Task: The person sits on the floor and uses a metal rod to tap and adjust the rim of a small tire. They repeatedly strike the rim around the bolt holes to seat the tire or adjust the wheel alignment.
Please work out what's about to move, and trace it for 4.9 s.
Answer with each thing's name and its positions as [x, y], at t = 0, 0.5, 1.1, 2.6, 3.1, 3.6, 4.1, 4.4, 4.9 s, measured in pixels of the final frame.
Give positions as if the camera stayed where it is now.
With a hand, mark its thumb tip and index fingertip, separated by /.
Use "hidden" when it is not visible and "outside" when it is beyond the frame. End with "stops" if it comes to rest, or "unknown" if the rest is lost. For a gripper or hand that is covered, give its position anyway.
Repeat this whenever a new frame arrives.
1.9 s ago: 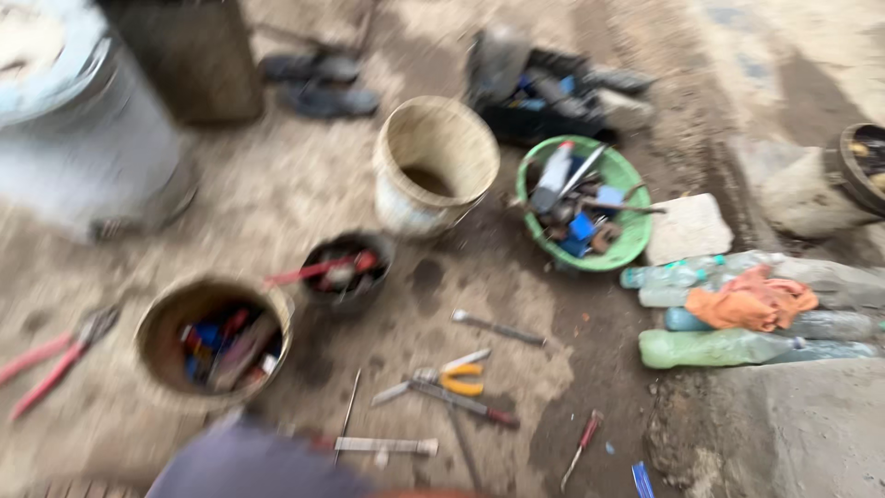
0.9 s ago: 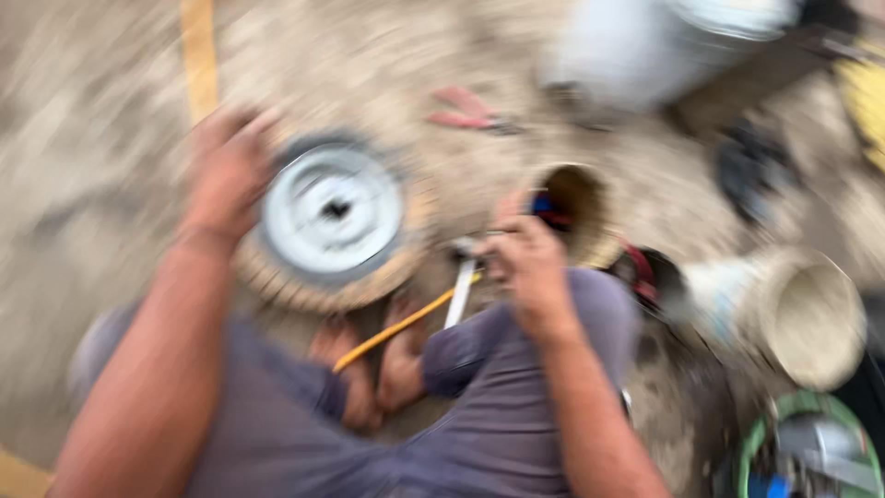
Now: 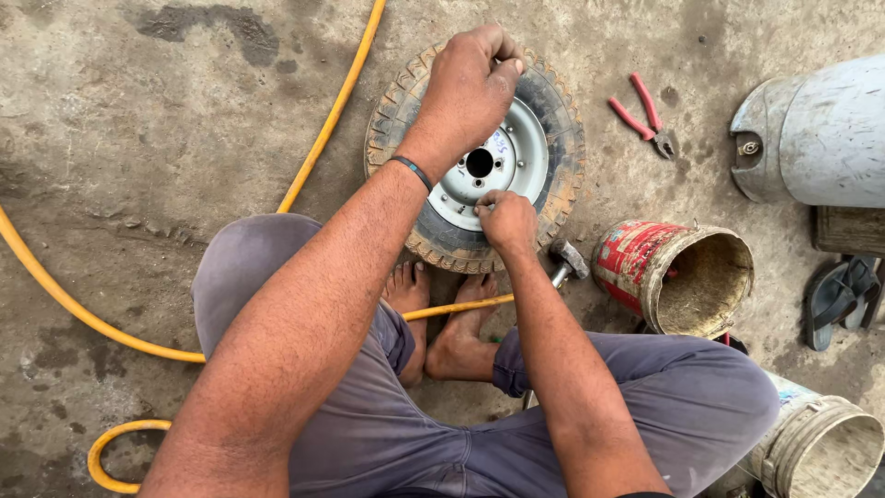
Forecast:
left hand: [514, 62]/[513, 66] [530, 57]/[525, 83] [529, 67]/[521, 102] [534, 73]/[525, 107] [525, 71]/[518, 103] [523, 75]/[517, 105] stops
right hand: [477, 211]/[479, 206] [539, 169]/[537, 158] [505, 119]/[513, 108] [483, 211]/[485, 208] [473, 205]/[483, 205] [469, 205]/[480, 204] [499, 192]/[495, 188] [506, 189]/[498, 181] [507, 198]/[506, 187]

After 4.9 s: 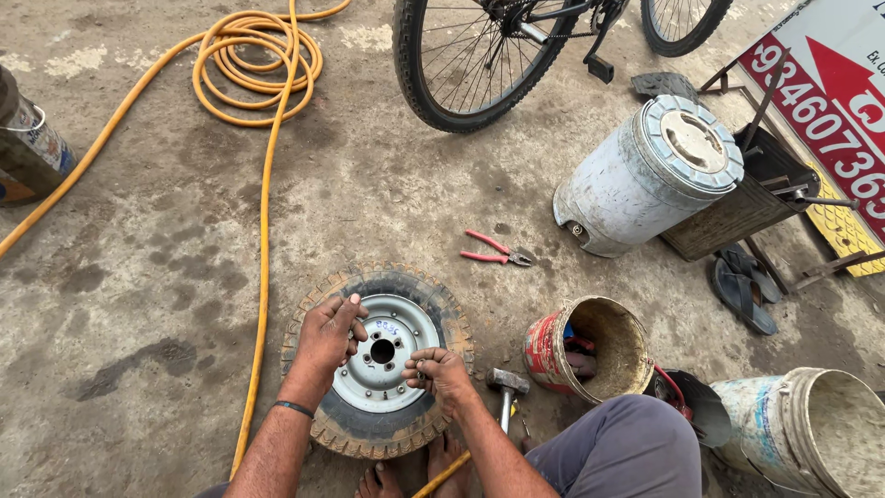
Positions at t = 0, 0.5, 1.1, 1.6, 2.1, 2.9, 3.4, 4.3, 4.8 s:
small metal nut: hidden hidden hidden hidden hidden hidden [365, 322] [413, 357] [409, 361]
left hand: [356, 300]/[364, 318] [354, 295]/[361, 317] [369, 319]/[375, 313] [374, 323]/[378, 314] [371, 321]/[378, 318] [372, 313]/[379, 311] [377, 308]/[379, 305] [371, 301]/[373, 315] [374, 307]/[376, 315]
right hand: [421, 366]/[415, 358] [430, 351]/[428, 345] [429, 360]/[428, 354] [424, 362]/[429, 356] [427, 360]/[431, 355] [408, 324]/[412, 320] [390, 321]/[388, 310] [427, 357]/[430, 353] [423, 361]/[424, 351]

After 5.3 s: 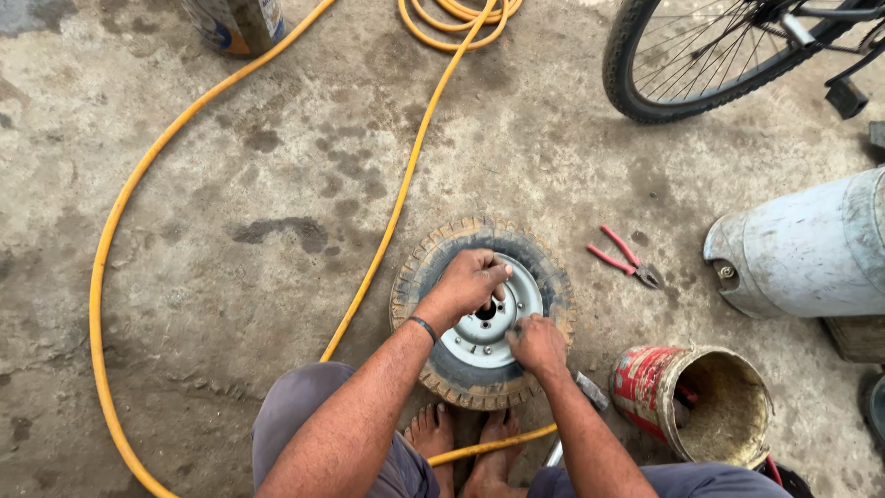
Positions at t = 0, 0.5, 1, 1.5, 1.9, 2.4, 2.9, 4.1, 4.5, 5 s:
small metal nut: hidden hidden hidden hidden [508, 273] [509, 300] [520, 307] [524, 306] [526, 307] [532, 305]
left hand: [509, 271]/[506, 283] [512, 276]/[511, 284] [509, 272]/[510, 281] [504, 285]/[508, 285] [509, 282]/[513, 280] [504, 302]/[495, 292] [509, 317]/[505, 310] stops
right hand: [510, 342]/[517, 329] [507, 339]/[518, 336] [539, 318]/[534, 312] [531, 313]/[533, 307] [521, 318]/[523, 314] [617, 297]/[621, 288] [697, 301]/[698, 300] [670, 286]/[672, 288] [673, 293]/[674, 293] [635, 322]/[637, 315]

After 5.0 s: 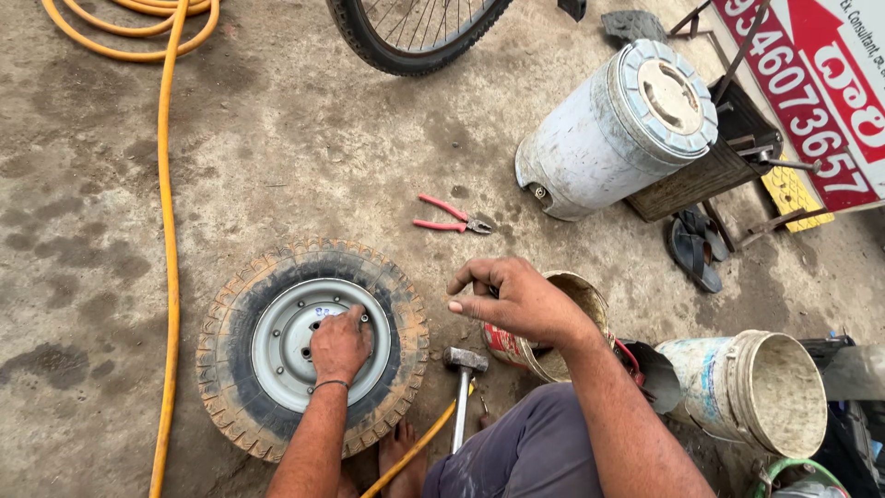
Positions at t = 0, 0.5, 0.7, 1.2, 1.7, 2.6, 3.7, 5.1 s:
small metal nut: [365, 318] [363, 324] [361, 330] [356, 341] stops
left hand: [367, 327]/[356, 320] [361, 329]/[352, 324] [353, 330]/[350, 324] [323, 360]/[324, 354] [295, 345]/[289, 341] [263, 330]/[271, 345] [266, 321]/[281, 355] [271, 325]/[272, 351]
right hand: [453, 309]/[456, 296] [479, 292]/[459, 287] [477, 296]/[460, 291] [467, 288]/[458, 284] [376, 362]/[376, 356] [324, 394]/[327, 386] [284, 366]/[285, 356] [315, 394]/[328, 387]

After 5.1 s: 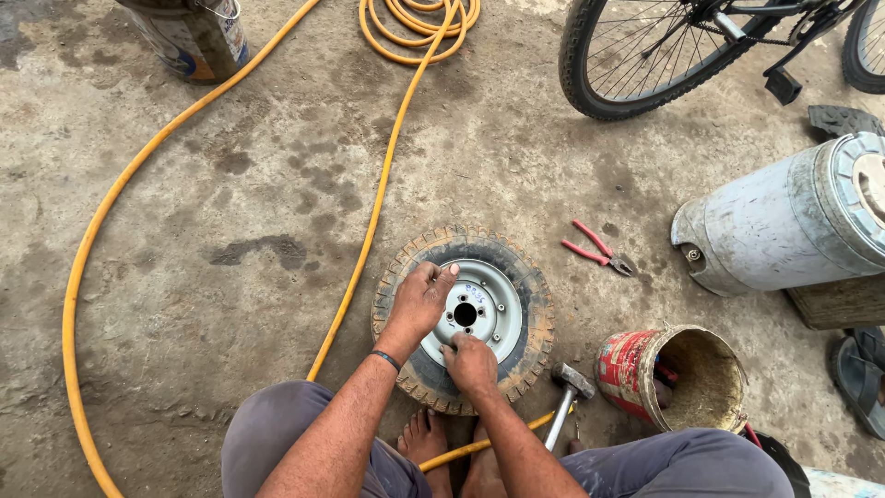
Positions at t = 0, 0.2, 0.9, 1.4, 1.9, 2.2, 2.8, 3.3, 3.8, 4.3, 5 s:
left hand: [456, 268]/[444, 290] [457, 268]/[444, 292] [456, 266]/[447, 291] [458, 271]/[449, 290] [455, 276]/[446, 287] [449, 276]/[442, 285] [462, 281]/[452, 290] [465, 277]/[456, 287] [440, 251]/[452, 267] [447, 257]/[451, 288] [455, 258]/[457, 289]
right hand: [442, 348]/[452, 348] [444, 349]/[450, 350] [443, 350]/[450, 350] [443, 349]/[450, 348] [464, 342]/[459, 340] [462, 349]/[456, 343] [453, 330]/[453, 332] [438, 328]/[444, 325] [457, 297]/[456, 288] [454, 302]/[455, 304] [433, 331]/[439, 325]

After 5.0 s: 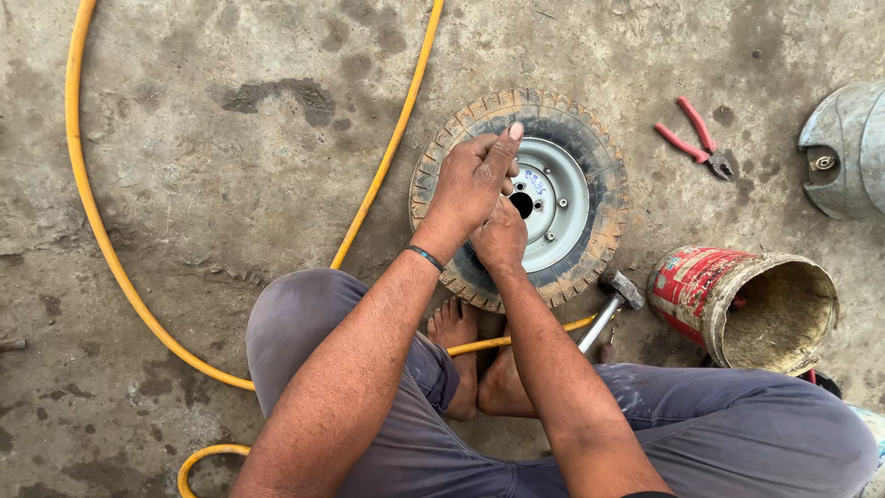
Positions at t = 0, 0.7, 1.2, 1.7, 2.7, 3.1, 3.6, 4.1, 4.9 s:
left hand: [519, 130]/[513, 171] [522, 132]/[513, 175] [521, 133]/[514, 176] [524, 136]/[516, 179] [525, 137]/[519, 179] [523, 136]/[518, 179] [523, 138]/[516, 181] [523, 140]/[518, 181] [495, 175]/[510, 169]
right hand: [472, 211]/[480, 205] [476, 216]/[484, 213] [475, 218]/[479, 208] [475, 216]/[480, 211] [472, 216]/[479, 210] [476, 218]/[482, 212] [476, 219]/[482, 211] [475, 222]/[484, 210] [500, 215]/[498, 207]

